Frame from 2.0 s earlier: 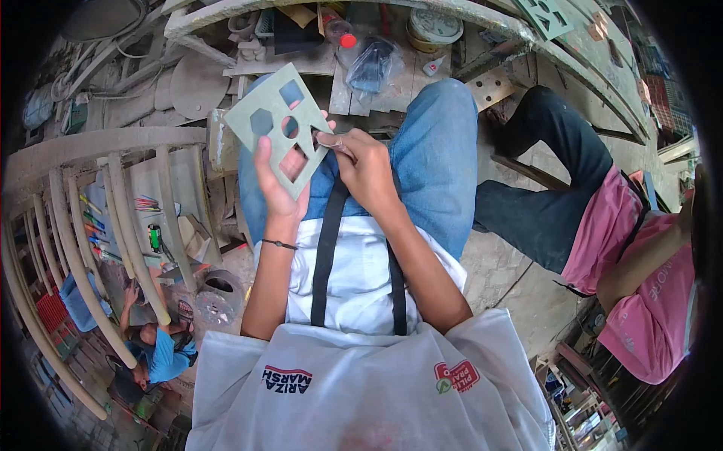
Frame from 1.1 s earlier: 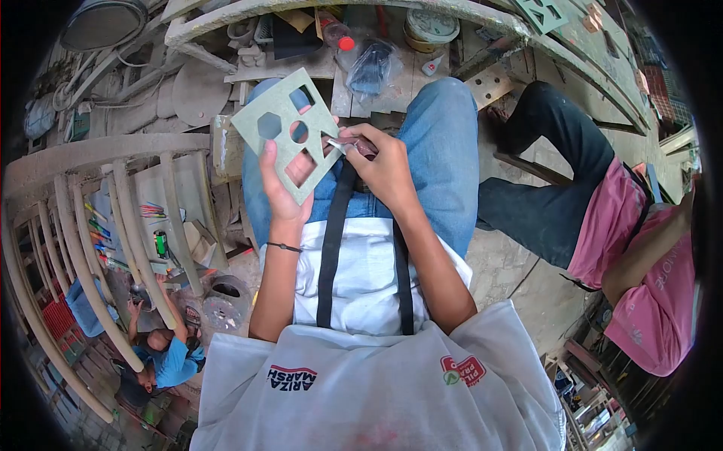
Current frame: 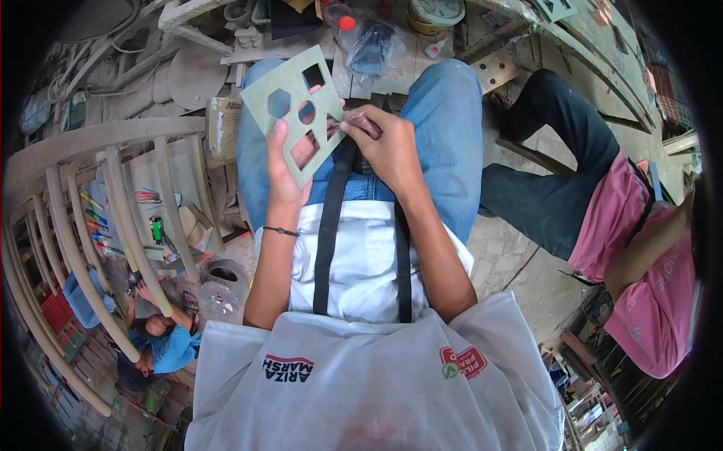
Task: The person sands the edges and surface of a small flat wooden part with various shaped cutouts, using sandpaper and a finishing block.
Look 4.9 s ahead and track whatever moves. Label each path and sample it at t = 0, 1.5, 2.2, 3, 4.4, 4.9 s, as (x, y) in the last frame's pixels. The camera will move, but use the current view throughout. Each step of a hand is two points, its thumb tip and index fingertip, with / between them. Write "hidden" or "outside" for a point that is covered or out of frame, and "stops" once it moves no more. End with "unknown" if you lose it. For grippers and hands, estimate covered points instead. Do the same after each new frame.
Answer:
pale green board with shaped cutouts: (300, 113) (322, 120) (324, 121) (308, 120) (291, 113) (276, 116)
folded reddish-brown sandpaper: (358, 123) (365, 122) (364, 120) (357, 120) (353, 119) (330, 144)
left hand: (275, 115)/(317, 88) (313, 137)/(328, 97) (317, 143)/(325, 97) (309, 140)/(320, 94) (270, 123)/(303, 85) (243, 125)/(289, 88)
right hand: (345, 128)/(352, 119) (350, 120)/(354, 123) (348, 119)/(353, 123) (341, 121)/(343, 122) (340, 120)/(346, 117) (335, 146)/(318, 124)

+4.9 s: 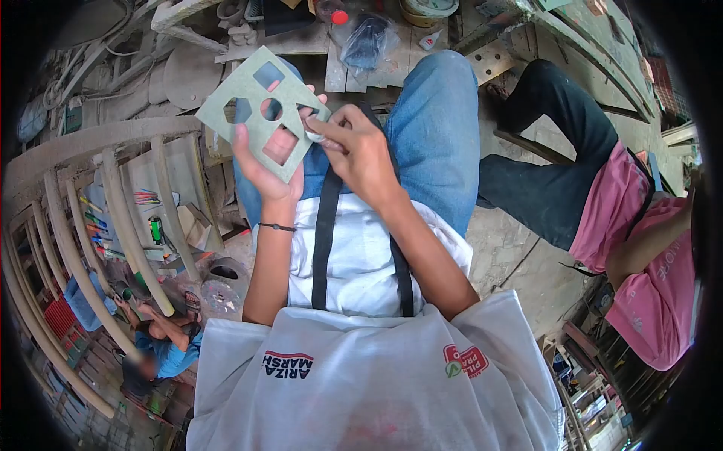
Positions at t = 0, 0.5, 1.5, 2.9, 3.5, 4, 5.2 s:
pale green board with shaped cutouts: (269, 110) (267, 110) (285, 109) (291, 101) (299, 105) (303, 107) (306, 105)
folded reddish-brown sandpaper: (324, 138) (320, 136) (331, 125) (314, 156) (322, 147) (315, 159) (329, 144)
left hand: (236, 121)/(282, 83) (231, 120)/(282, 82) (277, 122)/(290, 81) (252, 115)/(299, 80) (246, 108)/(313, 84) (260, 104)/(319, 90) (253, 105)/(318, 90)
right hand: (330, 139)/(312, 117) (339, 135)/(314, 114) (320, 128)/(320, 129) (301, 169)/(293, 131) (323, 154)/(300, 128) (315, 160)/(294, 137) (322, 146)/(298, 129)

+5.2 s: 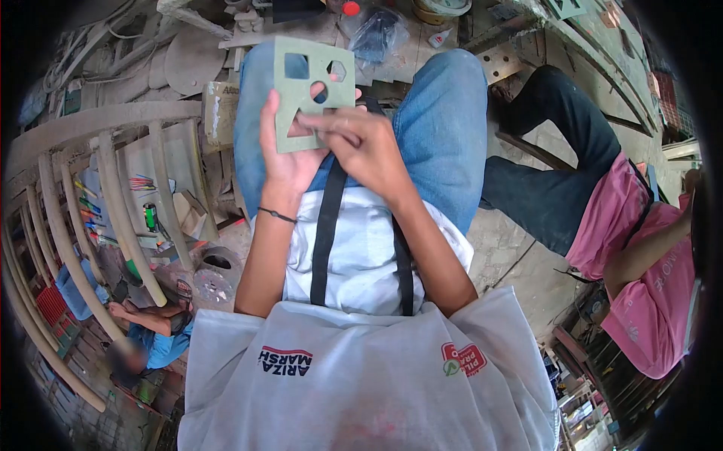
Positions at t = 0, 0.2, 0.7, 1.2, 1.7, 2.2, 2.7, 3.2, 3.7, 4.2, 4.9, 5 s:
pale green board with shaped cutouts: (315, 94) (311, 93) (305, 92) (289, 90) (280, 92) (285, 93) (279, 94) (298, 87) (280, 89) (282, 94) (283, 107) (283, 109)
folded reddish-brown sandpaper: (337, 135) (339, 141) (338, 146) (334, 148) (327, 157) (336, 141) (330, 167) (348, 135) (344, 180) (377, 438) outside outside
left hand: (261, 89)/(328, 79) (262, 88)/(327, 76) (255, 89)/(323, 76) (242, 96)/(304, 68) (241, 105)/(291, 70) (249, 102)/(295, 70) (252, 108)/(285, 71) (308, 119)/(287, 71) (251, 106)/(286, 68) (248, 108)/(292, 72) (244, 120)/(296, 80) (245, 121)/(295, 81)
right hand: (329, 137)/(306, 117) (327, 136)/(304, 119) (326, 139)/(305, 122) (324, 151)/(306, 129) (314, 158)/(291, 138) (318, 150)/(303, 134) (314, 167)/(298, 139) (329, 140)/(318, 155) (332, 191)/(315, 166) outside outside outside

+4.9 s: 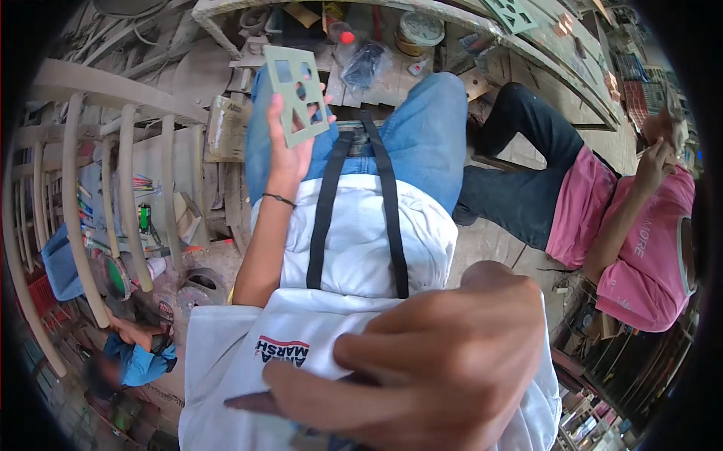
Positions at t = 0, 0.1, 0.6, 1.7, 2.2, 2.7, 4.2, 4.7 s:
pale green board with shaped cutouts: (298, 92) (299, 93) (320, 93) (335, 92) (321, 83) stops
folded reddish-brown sandpaper: (296, 406) (344, 402) (354, 370) hidden (367, 165) (327, 135) (341, 117) (338, 117)
left hand: (271, 93)/(308, 77) (271, 94)/(308, 77) (290, 91)/(331, 77) (299, 85)/(352, 79) (273, 81)/(336, 65) (285, 82)/(329, 71) (292, 83)/(321, 77) (306, 87)/(323, 75)
right hand: outside/(328, 404) outside/(326, 408) (337, 407)/(279, 393) (312, 330)/(309, 269) (358, 177)/(345, 157) (327, 140)/(315, 110) (329, 126)/(319, 111) (329, 116)/(323, 124)

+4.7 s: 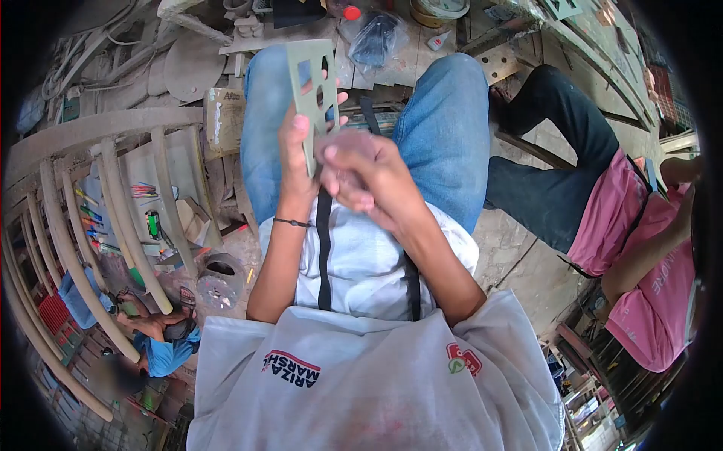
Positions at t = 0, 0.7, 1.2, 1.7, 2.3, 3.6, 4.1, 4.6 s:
folded reddish-brown sandpaper: (345, 147) (342, 149) (334, 174) (334, 166) (334, 174) (362, 138) (348, 145) (370, 132)
left hand: (298, 110)/(323, 77) (275, 100)/(323, 76) (274, 102)/(319, 76) (273, 100)/(319, 76) (272, 101)/(320, 78) (281, 101)/(331, 83) stops
right hand: (333, 147)/(327, 156) (327, 149)/(318, 125) (320, 172)/(309, 142) (322, 162)/(313, 137) (327, 174)/(311, 149) (343, 146)/(329, 123) (331, 153)/(314, 131) (358, 143)/(339, 120)

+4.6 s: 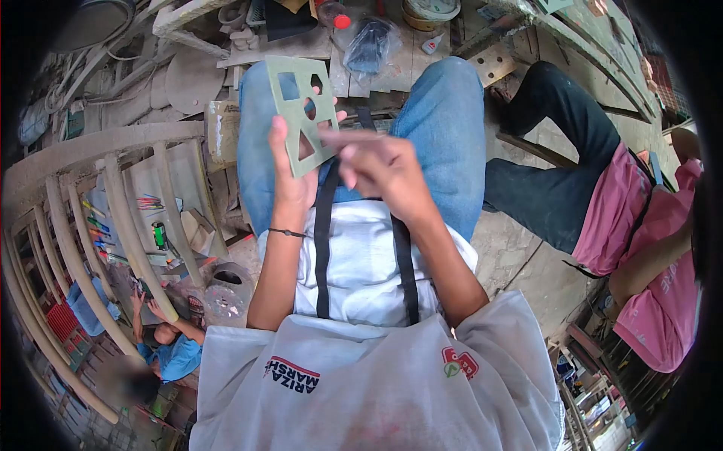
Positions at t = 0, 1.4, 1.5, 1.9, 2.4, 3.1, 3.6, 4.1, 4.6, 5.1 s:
pale green board with shaped cutouts: (306, 110) (308, 107) (305, 106) (293, 114) (290, 117) (277, 116) (284, 117) (285, 115) (284, 115) (298, 113)
folded reddish-brown sandpaper: (356, 142) (394, 121) (391, 122) (384, 125) (379, 127) (329, 187) (331, 193) (362, 415) (327, 400) (365, 149)
left hand: (267, 115)/(313, 92) (281, 121)/(315, 104) (281, 122)/(315, 107) (244, 139)/(321, 102) (256, 154)/(316, 92) (251, 127)/(301, 95) (253, 123)/(306, 95) (256, 119)/(312, 93) (256, 119)/(313, 92) (274, 146)/(315, 95)
right hand: (344, 154)/(326, 132) (379, 116)/(371, 99) (373, 121)/(365, 103) (360, 125)/(355, 108) (355, 127)/(357, 105) (325, 188)/(303, 164) (327, 182)/(304, 162) (345, 447)/(357, 411) (344, 391)/(324, 373) (347, 158)/(349, 133)

